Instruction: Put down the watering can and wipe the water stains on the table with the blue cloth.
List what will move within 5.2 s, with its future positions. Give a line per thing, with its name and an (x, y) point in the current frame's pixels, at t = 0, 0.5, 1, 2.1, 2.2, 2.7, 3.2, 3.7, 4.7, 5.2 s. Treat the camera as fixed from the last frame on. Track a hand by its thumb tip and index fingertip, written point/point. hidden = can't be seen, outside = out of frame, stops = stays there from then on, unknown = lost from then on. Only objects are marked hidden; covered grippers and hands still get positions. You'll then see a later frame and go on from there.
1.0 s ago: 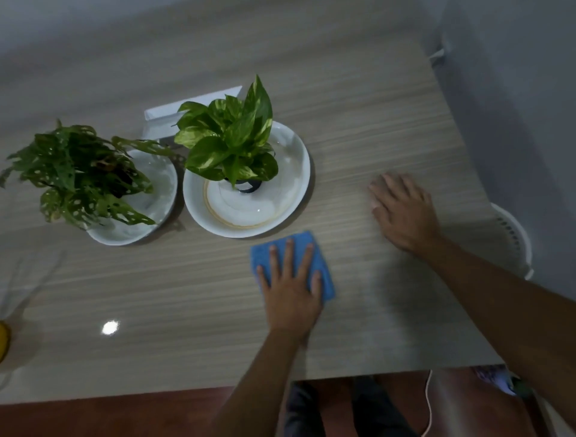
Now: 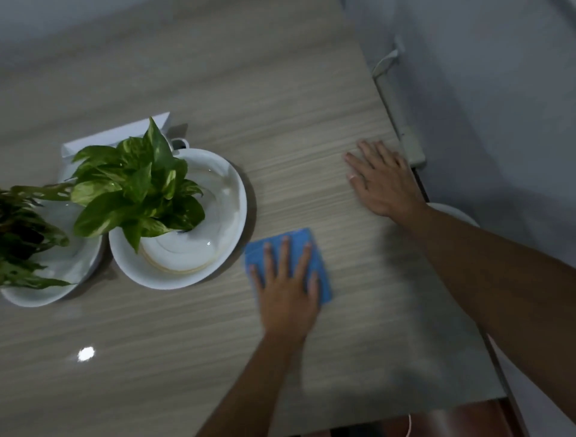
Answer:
blue cloth: (288, 268) (256, 314) (213, 376) (122, 321) (122, 310) (143, 385) (123, 389) (76, 377) (172, 349) (164, 345)
left hand: (312, 276)/(304, 246) (282, 316)/(272, 284) (241, 376)/(229, 338) (141, 316)/(130, 289) (139, 302)/(131, 277) (166, 395)/(165, 358) (150, 392)/(149, 355) (96, 379)/(95, 345) (196, 360)/(196, 323) (145, 345)/(129, 350)
right hand: (353, 175)/(349, 154) (351, 180)/(351, 158) (302, 260)/(308, 230) (202, 332)/(205, 297) (203, 332)/(206, 296) (197, 337)/(203, 300) (197, 337)/(204, 299) (139, 369)/(151, 332) (233, 336)/(238, 302) (181, 331)/(208, 329)

